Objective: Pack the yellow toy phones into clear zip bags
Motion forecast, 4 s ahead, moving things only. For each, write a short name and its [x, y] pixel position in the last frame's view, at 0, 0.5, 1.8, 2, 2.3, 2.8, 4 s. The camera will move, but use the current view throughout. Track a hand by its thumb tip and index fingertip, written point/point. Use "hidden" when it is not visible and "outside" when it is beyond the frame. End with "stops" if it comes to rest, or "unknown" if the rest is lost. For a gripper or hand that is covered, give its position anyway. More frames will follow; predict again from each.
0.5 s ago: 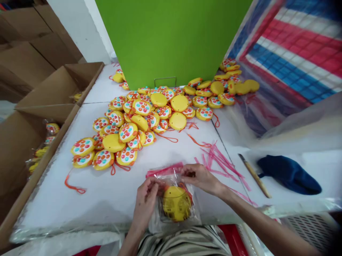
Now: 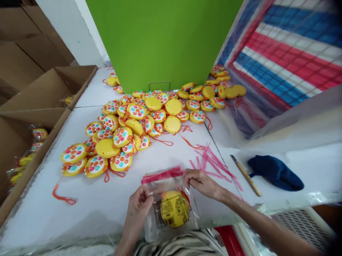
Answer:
yellow toy phone in clear zip bag: [173, 207] outside hidden hidden hidden hidden hidden
yellow toy phone with orange cord: [172, 124] [171, 123] [176, 179] [171, 163] [164, 178] [169, 187] [171, 207]
left hand: [153, 194]/[148, 200] [142, 192]/[141, 182] [163, 188]/[168, 184] [165, 189]/[170, 189] [164, 195]/[169, 192] [155, 181]/[158, 185] [155, 186]/[158, 190]
right hand: [191, 180]/[188, 187] [170, 129]/[175, 116] [183, 170]/[176, 168] [179, 169]/[177, 160] [175, 182]/[170, 172] [178, 183]/[174, 177] [225, 163]/[228, 167]

